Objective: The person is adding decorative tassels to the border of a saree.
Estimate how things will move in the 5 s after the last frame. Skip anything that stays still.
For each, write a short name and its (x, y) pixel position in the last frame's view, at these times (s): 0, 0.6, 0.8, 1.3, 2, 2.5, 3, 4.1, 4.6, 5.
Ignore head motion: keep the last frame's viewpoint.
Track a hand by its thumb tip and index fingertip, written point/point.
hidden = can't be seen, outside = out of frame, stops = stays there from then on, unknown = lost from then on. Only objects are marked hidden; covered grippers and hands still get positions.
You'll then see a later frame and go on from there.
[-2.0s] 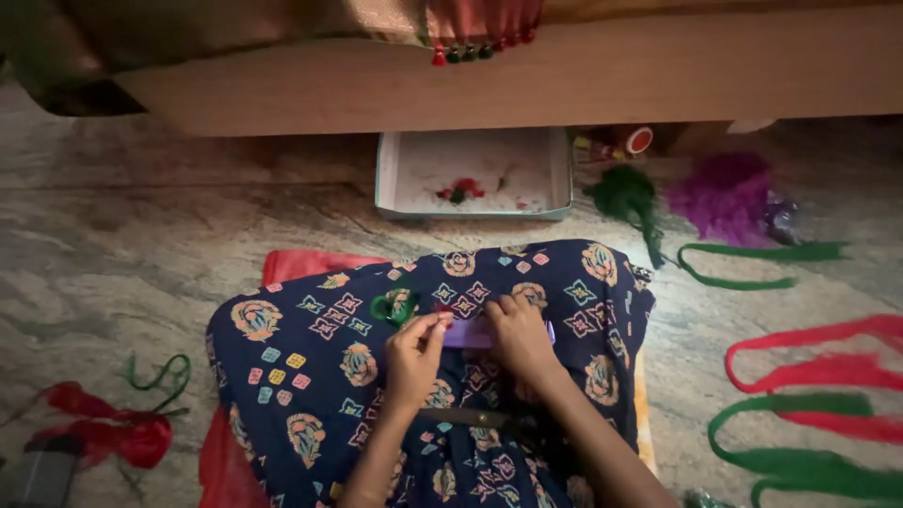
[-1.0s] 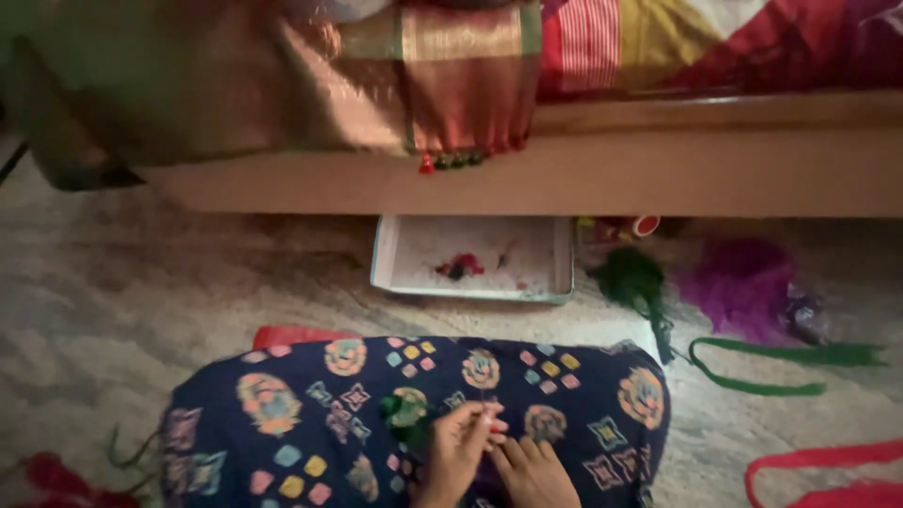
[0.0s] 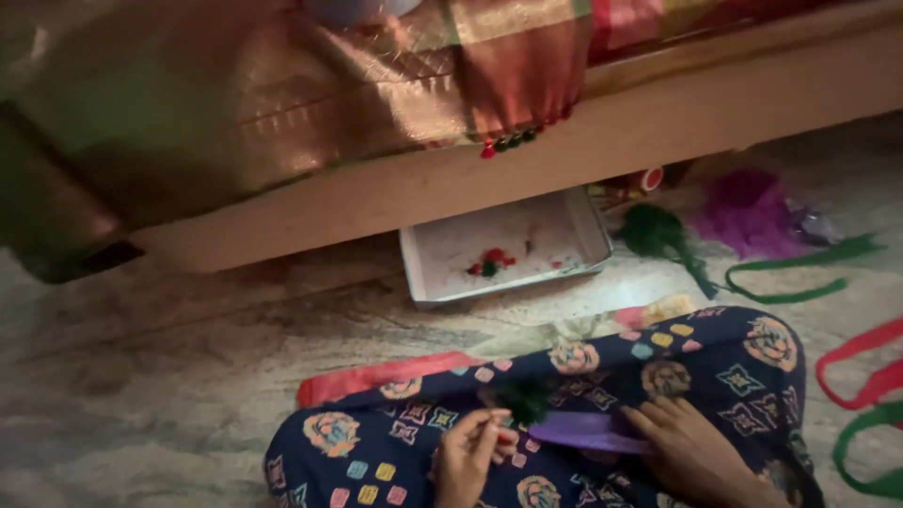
purple comb: (600, 433) (582, 453) (573, 449) (547, 440) (547, 440) (547, 440) (547, 440) (547, 440) (561, 424) (637, 416)
red thread bundle with needle: (560, 420) (479, 444) (488, 442) (510, 436) (548, 426) (557, 412) (568, 397) (508, 412) (591, 397) (653, 386)
left hand: (495, 422)/(507, 412) (469, 398)/(474, 391) (495, 419)/(500, 410) (523, 427)/(526, 417) (369, 412)/(365, 406) (350, 323)/(345, 315) (412, 396)/(408, 396) (508, 419)/(510, 384) (507, 383)/(520, 374) (650, 302)/(668, 293)
right hand: (646, 455)/(622, 407) (651, 473)/(613, 424) (624, 471)/(610, 427) (535, 434)/(532, 415) (575, 393)/(570, 392) (585, 392)/(579, 393) (594, 392)/(592, 392) (528, 415)/(524, 412) (572, 435)/(562, 388) (652, 444)/(642, 386)

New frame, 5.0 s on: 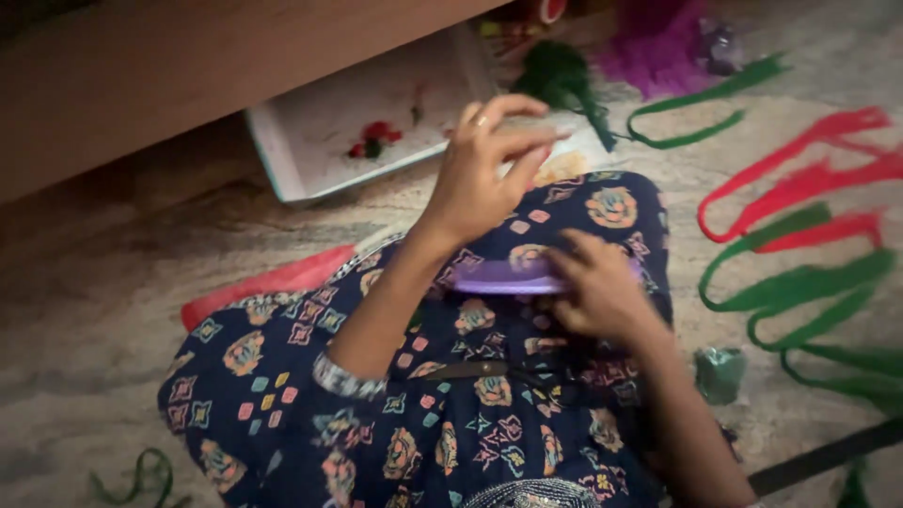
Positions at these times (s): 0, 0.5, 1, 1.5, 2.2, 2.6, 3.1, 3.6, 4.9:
purple comb: (536, 277) (793, 236) (766, 200) (699, 231) (655, 226) (633, 308) (519, 414) stops
red thread bundle with needle: (555, 248) (640, 225) (686, 145) (652, 242) (634, 246) (562, 248) (340, 188) (318, 160) (427, 163)
left hand: (540, 153)/(558, 140) (612, 217)/(629, 210) (670, 192)/(691, 180) (596, 258)/(610, 255) (576, 258)/(590, 253) (514, 235)/(524, 228) (362, 141)/(365, 138) outside outside
right hand: (559, 303)/(549, 249) (751, 266)/(806, 233) (725, 245)/(775, 187) (685, 270)/(702, 219) (668, 277)/(652, 226) (640, 296)/(617, 253) (359, 130)/(355, 121) (346, 91)/(338, 81) (467, 109)/(458, 94)

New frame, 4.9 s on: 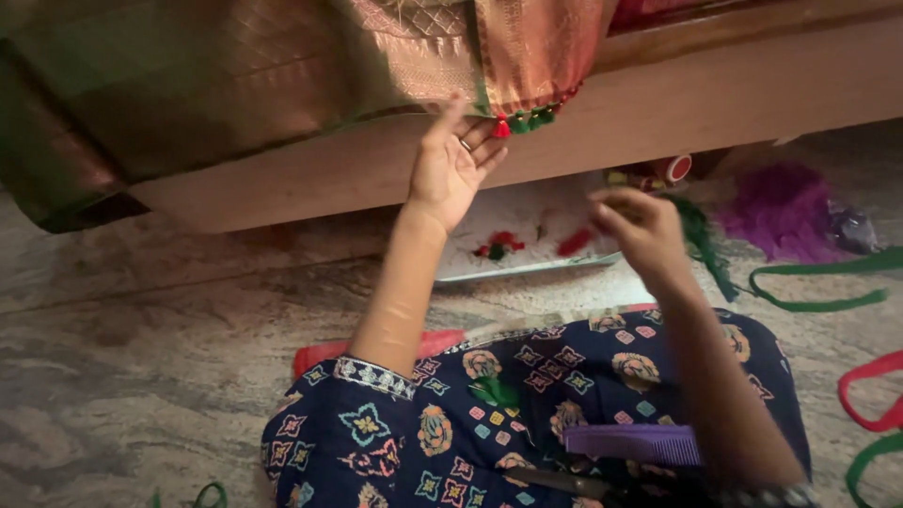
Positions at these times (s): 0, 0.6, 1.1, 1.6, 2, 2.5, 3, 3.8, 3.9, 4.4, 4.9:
red thread bundle with needle: (576, 241) (658, 294) (724, 336) stops
black-handled scissors: (581, 485) (581, 485) (581, 485) (581, 485) (581, 485) (581, 485) (581, 485) (581, 485) (582, 496) (602, 489) (656, 246)
green and copper saree with tassels: (317, 68) (348, 82) (330, 84) (334, 74) (332, 78) (317, 79) (347, 71) (383, 71) (376, 75) (472, 36) (375, 26)
left hand: (444, 99)/(490, 108) (493, 119)/(505, 125) (500, 132)/(522, 130) (501, 139)/(517, 136) (476, 149)/(473, 146) (504, 105)/(520, 100) (521, 117)/(528, 118) (551, 96)/(570, 89) (553, 85)/(571, 79) (534, 51)/(547, 42) (513, 56)/(522, 51)
right hand: (600, 212)/(593, 200) (644, 315)/(644, 293) (515, 121)/(516, 116) (502, 123)/(492, 133) (506, 125)/(493, 130) (526, 121)/(515, 129) (544, 139)/(531, 143) outside/(607, 494) outside/(608, 502) outside (662, 306)/(662, 300)

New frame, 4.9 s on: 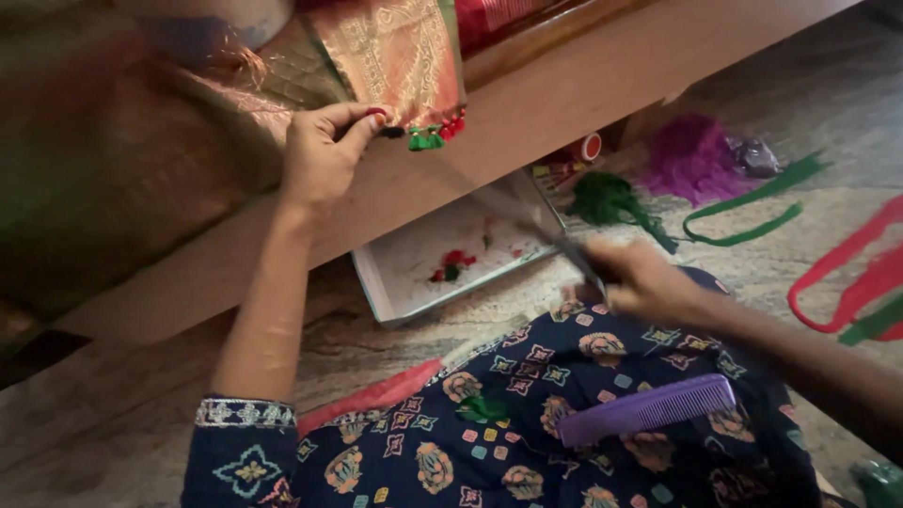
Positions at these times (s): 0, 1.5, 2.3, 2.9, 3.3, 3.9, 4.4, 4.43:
black-handled scissors: (557, 240) (494, 146) (486, 150) (489, 149) (494, 149) (490, 148) stops
green and copper saree with tassels: (205, 148) (176, 150) (179, 153) (181, 154) (182, 156) (177, 156) stops
left hand: (378, 117)/(386, 110) (357, 120)/(366, 115) (359, 125)/(366, 121) stops
right hand: (579, 290)/(580, 284) (521, 219)/(551, 205) (519, 218)/(542, 202) (528, 211)/(550, 198) (534, 222)/(555, 199) (532, 210)/(546, 197) (530, 217)/(561, 197) (529, 216)/(561, 197)

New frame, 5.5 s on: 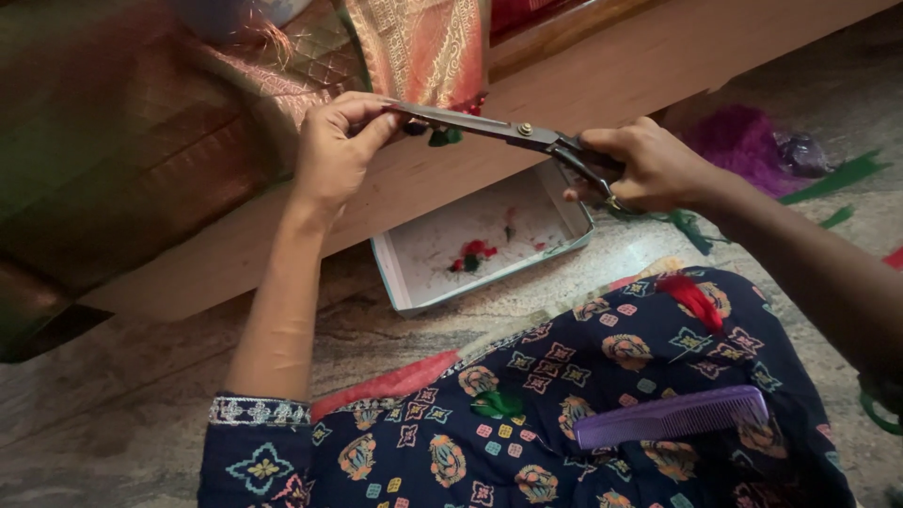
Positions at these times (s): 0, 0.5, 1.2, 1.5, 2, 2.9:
black-handled scissors: (531, 135) (543, 128) (534, 126) (531, 127) (532, 131) (602, 491)
green and copper saree with tassels: (212, 138) (220, 131) (211, 135) (206, 134) (210, 136) (265, 128)
left hand: (394, 117)/(404, 110) (391, 114)/(400, 111) (386, 113)/(396, 109) (386, 115)/(396, 113) (394, 123)/(405, 117) (446, 162)/(432, 181)
right hand: (569, 200)/(594, 183) (578, 195)/(596, 174) (577, 188)/(589, 170) (575, 195)/(600, 175) (576, 190)/(588, 170) outside/(653, 492)

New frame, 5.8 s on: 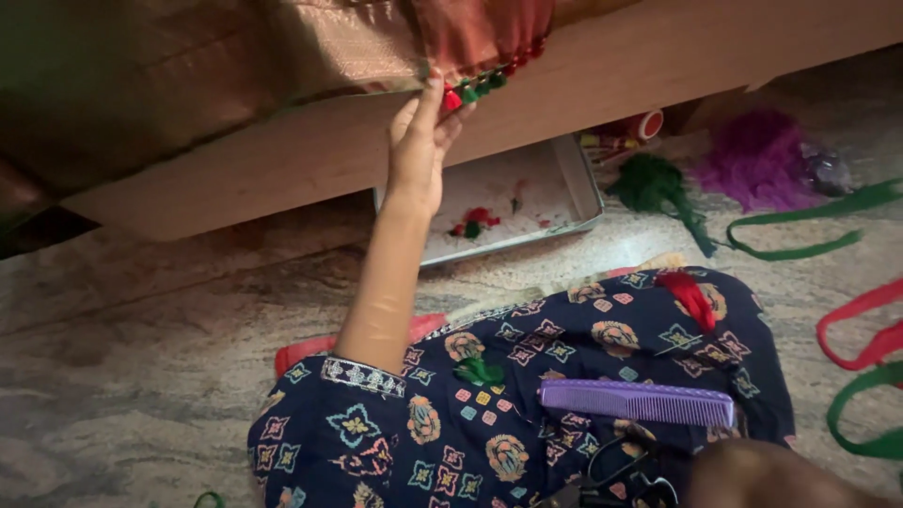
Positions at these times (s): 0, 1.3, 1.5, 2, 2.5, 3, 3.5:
red thread bundle with needle: (687, 298) (511, 236) (484, 227) (454, 168) (462, 159) (468, 155) (445, 163)
green and copper saree with tassels: (268, 63) (265, 28) (252, 22) (264, 39) (264, 45) (271, 45) (273, 48)
left hand: (430, 80)/(454, 86) (397, 80)/(402, 78) (415, 93)/(418, 87) (424, 99)/(428, 106) (423, 97)/(428, 104) (424, 99)/(431, 106) (416, 92)/(430, 97)
right hand: outside (565, 258)/(561, 251) (491, 188)/(484, 179) (449, 127)/(446, 120) (452, 122)/(449, 117) (455, 117)/(451, 115) (447, 119)/(442, 113)

